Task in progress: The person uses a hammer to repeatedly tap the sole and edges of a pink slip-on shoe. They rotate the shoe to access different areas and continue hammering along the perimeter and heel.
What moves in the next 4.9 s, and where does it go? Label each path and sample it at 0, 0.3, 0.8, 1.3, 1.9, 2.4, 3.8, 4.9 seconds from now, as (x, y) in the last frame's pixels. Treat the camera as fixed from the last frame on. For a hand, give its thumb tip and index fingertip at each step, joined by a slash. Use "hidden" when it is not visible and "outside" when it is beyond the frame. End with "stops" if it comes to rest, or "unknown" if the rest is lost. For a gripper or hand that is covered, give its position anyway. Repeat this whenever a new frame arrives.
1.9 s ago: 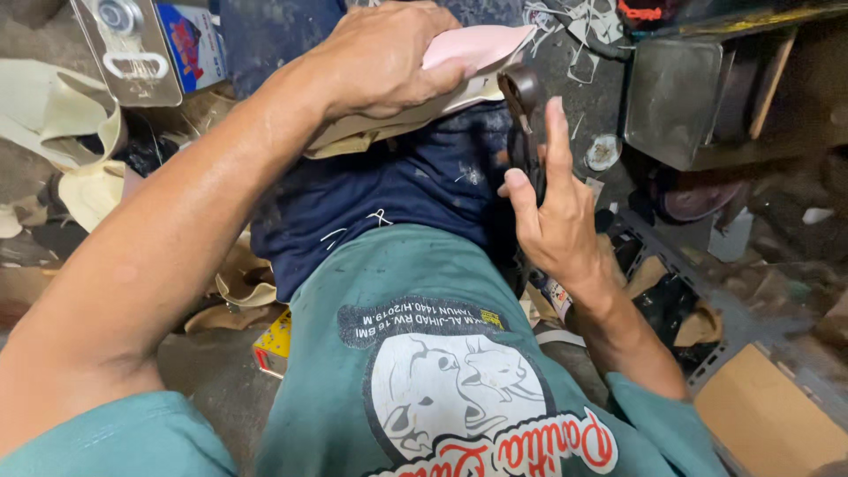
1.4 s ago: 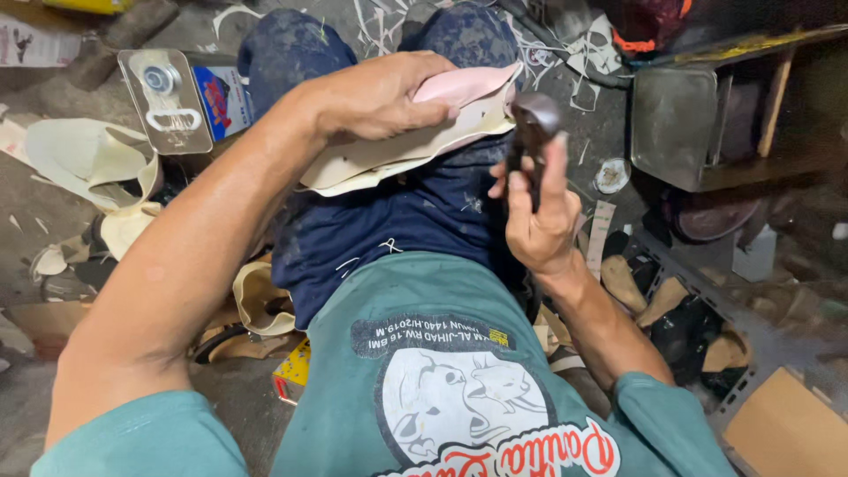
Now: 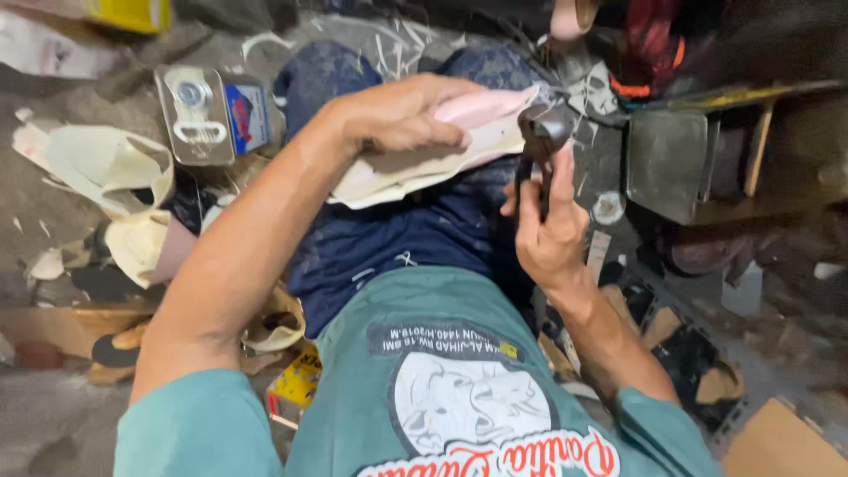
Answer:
pink slip-on shoe on a wooden last: (444, 143) (442, 151) (469, 205) (468, 210) (401, 170) (402, 153) (409, 154) (425, 171)
black-handled metal pincers: (539, 156) (502, 164) (622, 189) (595, 169) (563, 204) (557, 198) stops
left hand: (465, 154)/(495, 119) (462, 157)/(490, 123) (483, 290)/(481, 235) (391, 264)/(367, 209) (361, 161)/(405, 114) (357, 146)/(407, 102) (367, 141)/(421, 103) (414, 219)/(438, 183)
right hand: (520, 198)/(541, 150) (519, 199)/(533, 154) (573, 204)/(576, 193) (551, 199)/(554, 193) (554, 217)/(532, 218) (547, 211)/(527, 213) stops

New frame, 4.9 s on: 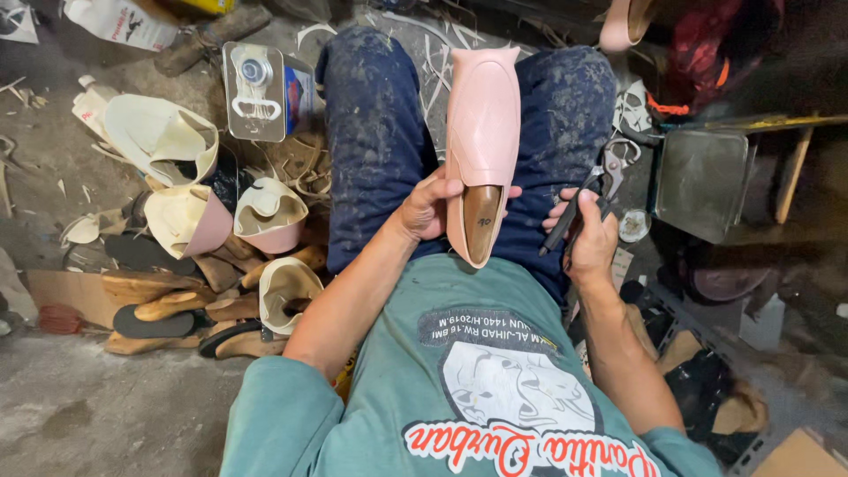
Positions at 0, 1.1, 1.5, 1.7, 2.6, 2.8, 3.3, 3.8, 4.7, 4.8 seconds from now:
pink slip-on shoe on a wooden last: (482, 148) (491, 155) (500, 154) (509, 154) (467, 134) (463, 147) (458, 143) (457, 113) (441, 109) (444, 103)
black-handled metal pincers: (596, 188) (625, 139) (556, 53) (588, 60) (493, 223) (493, 238) (493, 222) (492, 195) (489, 192) (489, 185)
left hand: (464, 195)/(489, 164) (422, 154)/(408, 105) (499, 86)/(488, 65) (512, 112)/(494, 79) (432, 195)/(428, 147) (430, 208)/(431, 165) (426, 200)/(422, 159) (424, 174)/(421, 135) (418, 164)/(421, 128) (417, 156)/(420, 116)
right hand: (587, 202)/(567, 200) (574, 173)/(582, 163) (526, 91)/(547, 83) (547, 104)/(557, 88) (496, 267)/(481, 245) (498, 284)/(472, 277) (501, 267)/(500, 254) (492, 229)/(496, 244) (497, 224)/(501, 236) (492, 214)/(496, 231)

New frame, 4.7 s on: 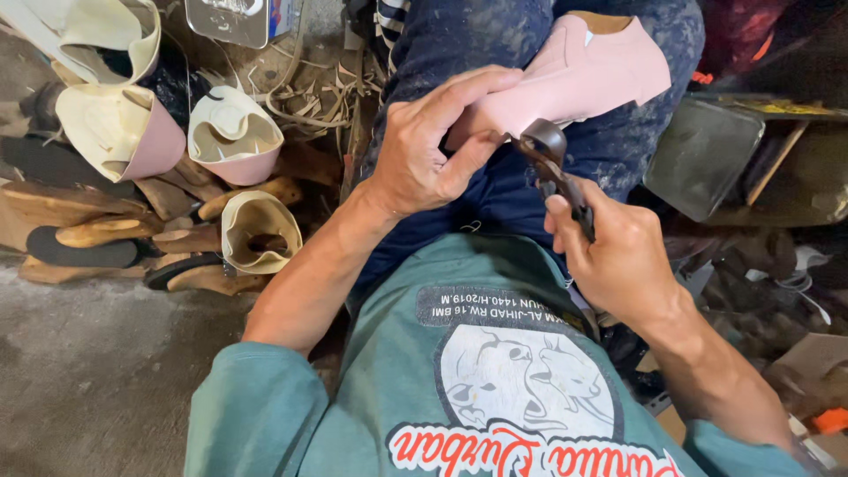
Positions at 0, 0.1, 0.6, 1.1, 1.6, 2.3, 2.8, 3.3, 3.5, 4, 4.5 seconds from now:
pink slip-on shoe on a wooden last: (567, 77) (575, 70) (580, 52) (591, 57) (590, 73) (614, 72) (628, 76) (615, 68) (608, 72) (602, 90) (606, 83)
black-handled metal pincers: (554, 172) (555, 165) (558, 147) (555, 158) (559, 158) (556, 132) (574, 140) (569, 127) (567, 128) (561, 149) (545, 158)
left hand: (498, 136)/(510, 88) (499, 127)/(513, 72) (503, 119)/(487, 49) (508, 145)/(508, 87) (524, 133)/(536, 76) (522, 109)/(527, 60) (535, 121)/(536, 69) (534, 107)/(525, 41) (535, 108)/(527, 44) (535, 122)/(538, 79) (533, 131)/(534, 81)
right hand: (559, 213)/(557, 225) (557, 201)/(553, 218) (569, 186)/(561, 168) (571, 199)/(579, 191) (570, 189)/(584, 189) (574, 175)/(571, 182) (600, 184)/(592, 167) (582, 152)/(586, 137) (578, 150)/(581, 144) (575, 179)/(579, 169) (548, 184)/(551, 193)

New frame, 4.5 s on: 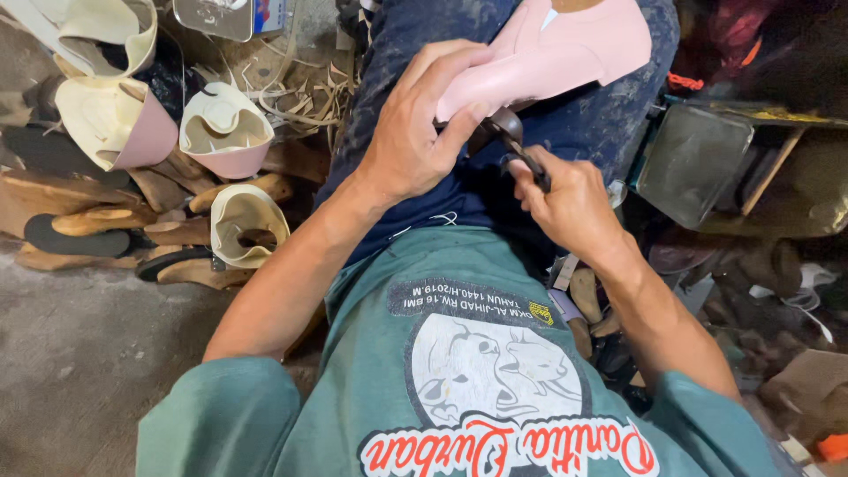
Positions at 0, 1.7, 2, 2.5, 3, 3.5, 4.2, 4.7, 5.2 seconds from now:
pink slip-on shoe on a wooden last: (550, 56) (534, 89) (513, 88) (512, 87) (505, 87) (509, 85) (498, 54) (495, 45) (447, 45)
black-handled metal pincers: (519, 148) (559, 229) stops
cobbler's hammer: hidden hidden (631, 95) (544, 95) (529, 94) (603, 99) (696, 109) outside hidden
left hand: (487, 108)/(488, 58) (491, 88)/(487, 44) (477, 106)/(483, 44) (474, 97)/(478, 52) (474, 96)/(473, 47) (474, 98)/(469, 30) (490, 97)/(496, 20) (506, 97)/(494, 10) (402, 100)/(503, 31)

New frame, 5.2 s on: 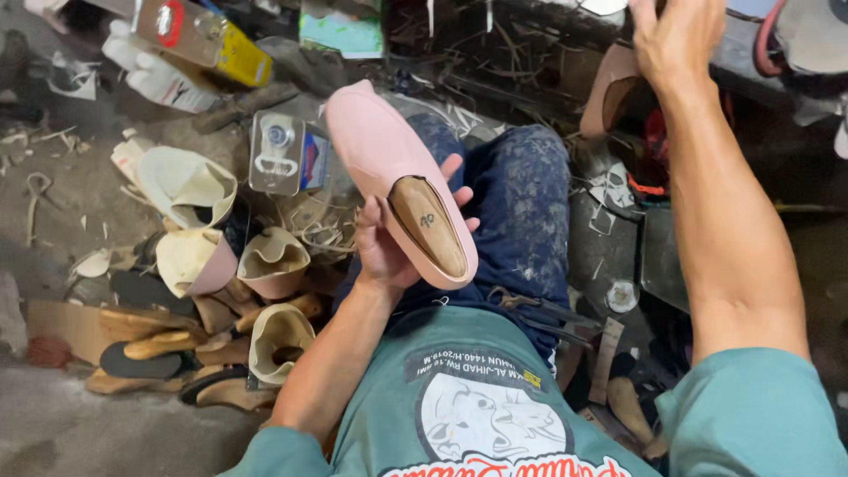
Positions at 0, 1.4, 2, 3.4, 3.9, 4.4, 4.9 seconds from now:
pink slip-on shoe on a wooden last: (400, 183) (483, 195) (495, 191) (482, 187) (487, 193) (483, 187) (471, 208)
black-handled metal pincers: (533, 311) (587, 302) (566, 260) (552, 210) (553, 216) (547, 211) (549, 244)
left hand: (371, 214)/(439, 173) (471, 270)/(466, 183) (534, 175)/(518, 170) (518, 208)/(530, 165) (514, 215)/(522, 172) (511, 202)/(522, 163) (513, 235)/(533, 190)
right hand: (636, 8)/outside (571, 315)/(560, 318) (553, 291)/(540, 288) (554, 249)/(546, 256) (560, 262)/(568, 279) (550, 246)/(549, 259) (550, 277)/(555, 288)

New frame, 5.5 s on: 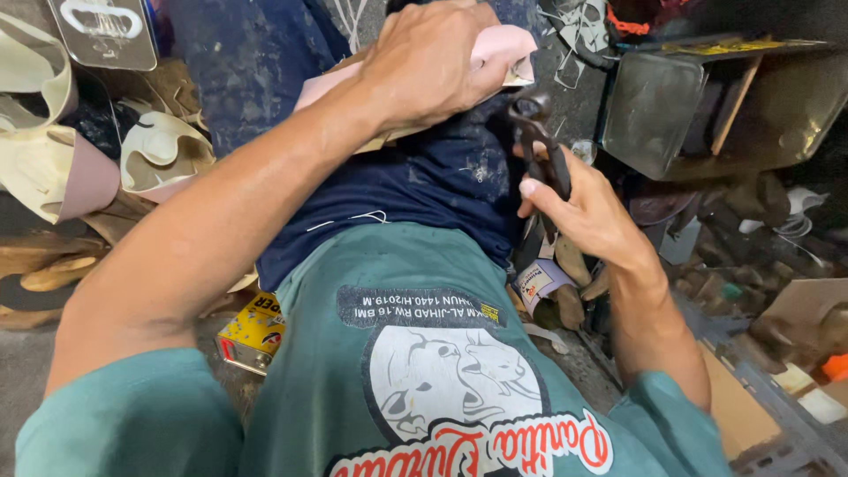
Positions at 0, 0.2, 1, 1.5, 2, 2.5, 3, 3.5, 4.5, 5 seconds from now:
pink slip-on shoe on a wooden last: (424, 82) (432, 90) (441, 63) (421, 68) (420, 80) (425, 82) (396, 48) (397, 61) (403, 61) (409, 71)
black-handled metal pincers: (541, 143) (546, 107) (564, 127) (525, 153) (547, 139) (545, 140) (536, 148) (547, 138) stops
left hand: (507, 68)/(496, 51) (497, 69)/(479, 55) (457, 97)/(476, 24) (378, 96)/(438, 73) (392, 128)/(436, 77) (399, 134)/(439, 82) (306, 32)/outside (338, 34)/(430, 24) (341, 33)/(435, 23) (361, 44)/(439, 31)
right hand: (529, 182)/(523, 177) (536, 160)/(576, 99) (544, 156)/(572, 113) (519, 157)/(508, 145) (525, 155)/(516, 143) stops

